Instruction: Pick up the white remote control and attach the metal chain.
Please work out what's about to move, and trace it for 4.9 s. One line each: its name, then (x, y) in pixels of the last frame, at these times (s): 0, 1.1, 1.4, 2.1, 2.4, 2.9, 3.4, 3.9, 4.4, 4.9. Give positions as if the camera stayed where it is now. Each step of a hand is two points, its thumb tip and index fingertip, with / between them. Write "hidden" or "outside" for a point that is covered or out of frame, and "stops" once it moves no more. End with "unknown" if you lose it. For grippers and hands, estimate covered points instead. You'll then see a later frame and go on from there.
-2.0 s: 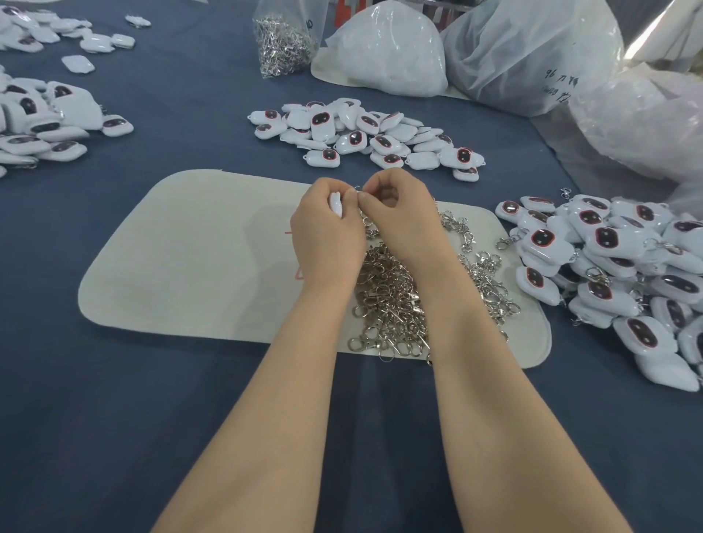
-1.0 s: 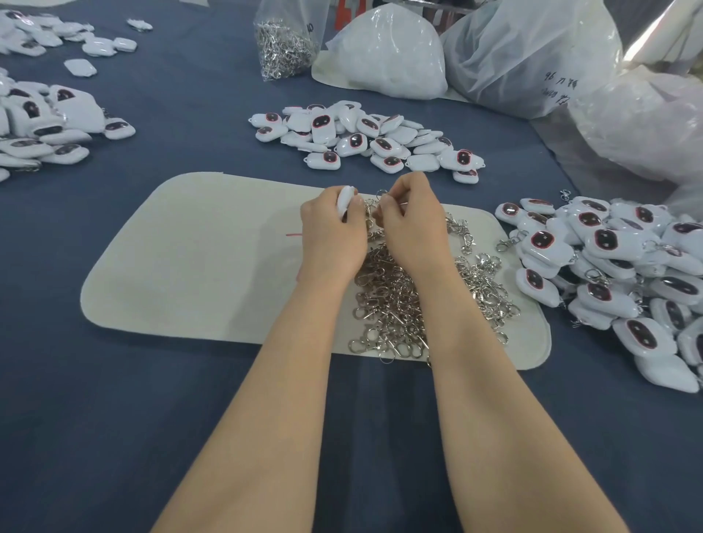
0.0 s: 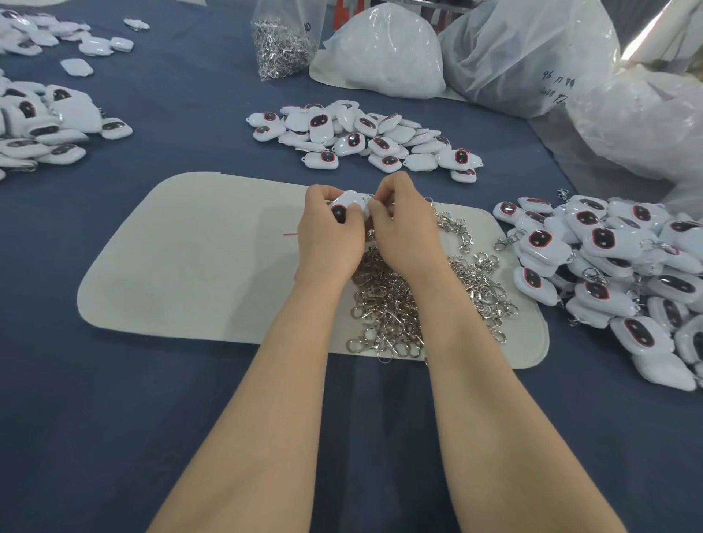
white remote control: (348, 206) (339, 202) (340, 207) (338, 194) (335, 192) (341, 199) (350, 193) (344, 196) (342, 193) (336, 191)
metal chain with clasp: (370, 206) (365, 205) (357, 195) (363, 208) (364, 202) (358, 197) (374, 213) (362, 204) (370, 212) (362, 204)
left hand: (350, 200)/(342, 190) (342, 199)/(341, 187) (342, 199)/(348, 199) (344, 189)/(342, 176) (340, 180)/(335, 174) (341, 189)/(345, 193) (360, 186)/(362, 169) (337, 188)/(344, 192) (349, 184)/(346, 172) (333, 182)/(339, 183)
right hand: (376, 202)/(376, 198) (370, 200)/(367, 192) (358, 191)/(353, 187) (366, 191)/(365, 200) (367, 187)/(363, 192) (360, 188)/(357, 186) (370, 199)/(366, 209) (360, 194)/(358, 191) (368, 193)/(361, 207) (361, 192)/(356, 190)

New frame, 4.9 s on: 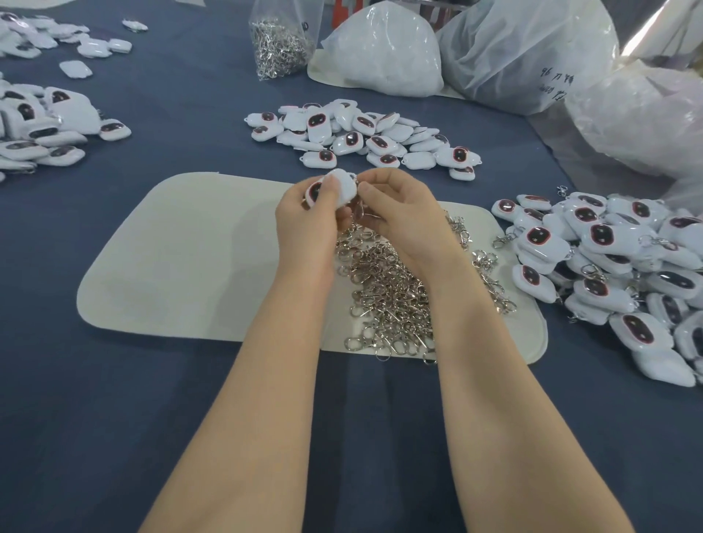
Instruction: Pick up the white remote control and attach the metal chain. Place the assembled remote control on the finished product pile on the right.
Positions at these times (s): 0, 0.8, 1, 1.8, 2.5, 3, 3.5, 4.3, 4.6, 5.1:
white remote control: (333, 189) (335, 190) (336, 198) (557, 222) stops
white remote control: (319, 159) (319, 159) (319, 159) (319, 159) (310, 164) (339, 135) (333, 188) (314, 191) (312, 198) (329, 201)
metal chain with clasp: hidden hidden hidden hidden hidden hidden hidden (363, 227) (363, 224) (376, 205)
left hand: (330, 180)/(335, 182) (340, 181)/(339, 169) (339, 186)/(340, 174) (303, 200)/(306, 187) (272, 210)/(271, 192) (294, 180)/(293, 179) (324, 197)/(341, 197) (324, 185)/(329, 186) (319, 194)/(315, 182) (356, 190)/(363, 189)
right hand: (357, 190)/(353, 188) (366, 195)/(359, 196) (359, 188)/(348, 191) (379, 171)/(378, 155) (313, 173)/(313, 157) (313, 137)/(337, 124) (351, 198)/(343, 177) (364, 221)/(373, 228) (366, 219)/(366, 223) (386, 172)/(375, 177)

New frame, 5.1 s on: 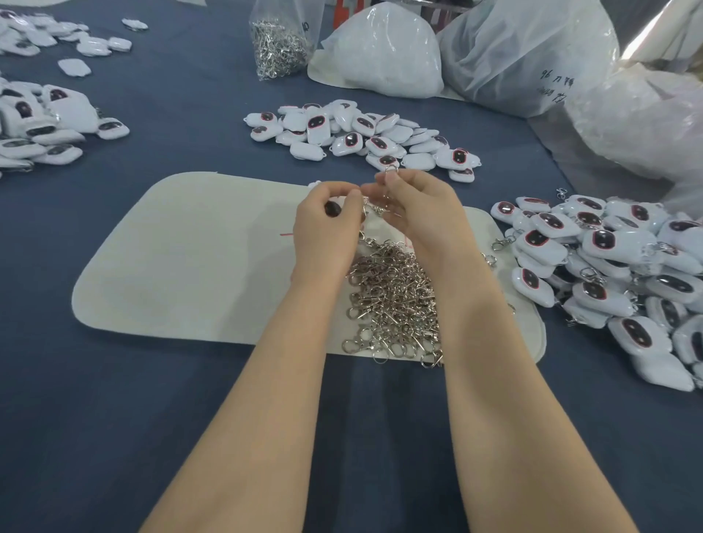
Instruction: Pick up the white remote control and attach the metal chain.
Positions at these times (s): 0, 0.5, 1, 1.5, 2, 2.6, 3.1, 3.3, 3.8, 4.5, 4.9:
metal chain with clasp: (376, 207) (373, 185) (369, 185) (357, 182) (364, 189) (355, 215) stops
left hand: (355, 192)/(362, 191) (371, 188)/(380, 197) (369, 187)/(368, 196) (349, 192)/(358, 200) (358, 189)/(364, 198) (343, 191)/(349, 196) (341, 194)/(347, 196) (342, 195)/(351, 196) (345, 196)/(350, 198) (340, 195)/(347, 197) (343, 188)/(350, 191)
right hand: (386, 174)/(374, 179) (376, 170)/(372, 175) (370, 173)/(369, 178) (355, 174)/(354, 175) (375, 177)/(377, 176) (363, 196)/(362, 186) (357, 203)/(351, 197) (359, 197)/(355, 198) (360, 196)/(354, 200) (360, 203)/(356, 194) (355, 201)/(356, 200)

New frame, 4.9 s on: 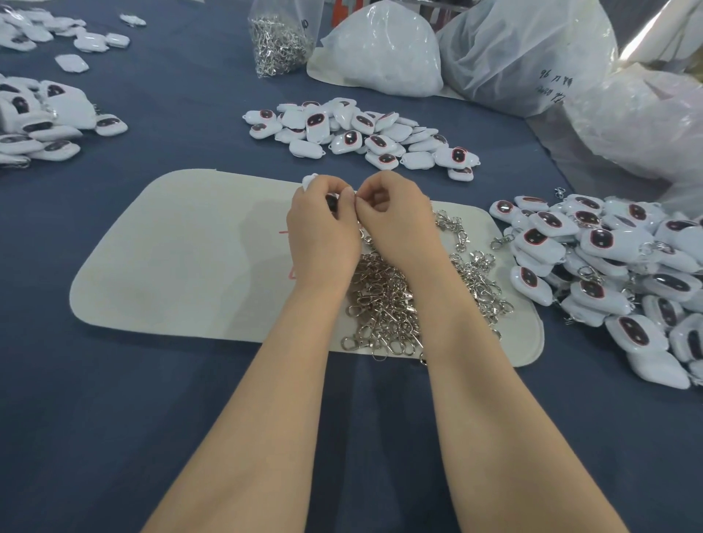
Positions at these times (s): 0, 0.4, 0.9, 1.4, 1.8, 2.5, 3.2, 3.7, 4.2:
white remote control: (324, 194) (326, 204) (291, 197) (323, 204) (333, 209) (329, 207) stops
metal chain with clasp: (359, 211) (358, 209) (356, 230) (363, 205) (363, 205) (360, 213) stops
left hand: (343, 186)/(350, 189) (343, 186)/(353, 190) (299, 196)/(288, 177) (334, 193)/(349, 180) (357, 187)/(364, 195) (343, 188)/(348, 193) stops
right hand: (355, 199)/(356, 197) (355, 195)/(357, 183) (347, 231)/(347, 229) (376, 194)/(364, 183) (378, 196)/(359, 184) (371, 190)/(353, 178) (364, 197)/(358, 189) (363, 196)/(360, 192) (356, 201)/(358, 197)

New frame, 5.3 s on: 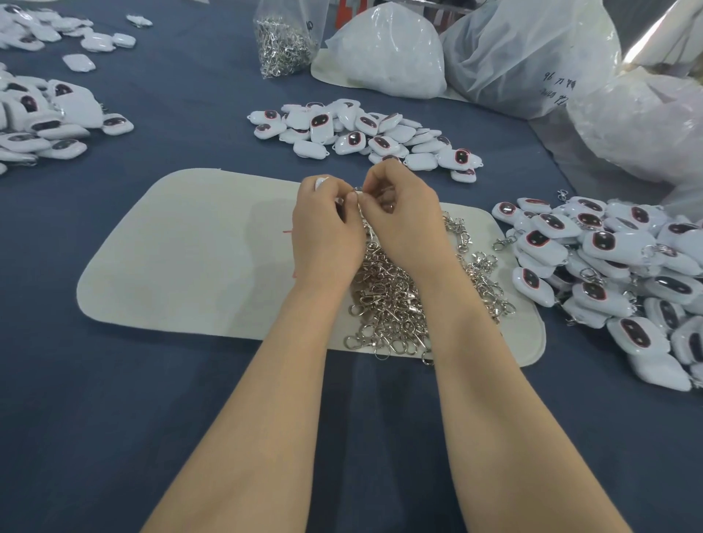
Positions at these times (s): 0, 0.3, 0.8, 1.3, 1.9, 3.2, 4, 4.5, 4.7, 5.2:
metal chain with clasp: (361, 209) (365, 210) (366, 210) (367, 213) (367, 210) (365, 208) (367, 203) (368, 201) (369, 197) (372, 194)
left hand: (345, 191)/(352, 195) (346, 190)/(353, 191) (349, 189)/(351, 194) (354, 187)/(356, 193) (356, 196)/(360, 197) (354, 190)/(360, 193) (356, 194)/(365, 195) (361, 191)/(368, 196) (360, 193)/(369, 196) (364, 185)/(372, 187)
right hand: (365, 197)/(363, 190) (366, 198)/(367, 191) (367, 199)/(369, 196) (369, 194)/(363, 189) (374, 197)/(372, 190) (371, 193)/(362, 190) (377, 190)/(371, 188) (375, 187)/(370, 187) (377, 183)/(370, 181) (377, 184)/(376, 174)

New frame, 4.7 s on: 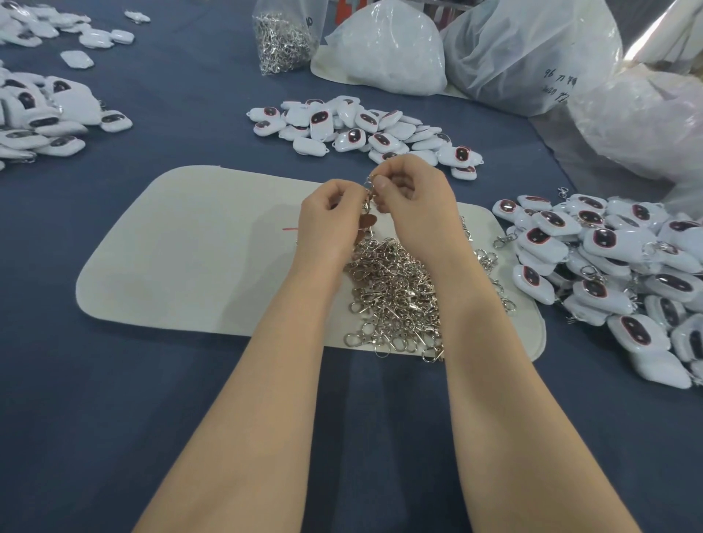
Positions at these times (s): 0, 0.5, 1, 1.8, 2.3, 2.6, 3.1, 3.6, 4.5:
white remote control: (334, 202) (335, 199) (336, 202) (339, 191) (333, 203) (332, 203) (335, 200) (330, 191) (330, 188)
metal chain with clasp: (369, 194) (373, 192) (373, 194) (373, 196) (364, 212) stops
left hand: (360, 191)/(370, 194) (365, 183)/(373, 185) (367, 187)/(375, 192) (366, 191)/(368, 196) (353, 186)/(360, 191) (353, 184)/(356, 190) (351, 191)/(356, 196) (346, 187)/(351, 189) (345, 188)/(349, 191)
right hand: (377, 181)/(371, 178) (378, 182)/(376, 172) (383, 184)/(371, 177) (379, 188)/(379, 174) (367, 188)/(356, 181) (365, 191)/(364, 197) (370, 196)/(368, 190) (365, 193)/(367, 181) (363, 194)/(365, 188)

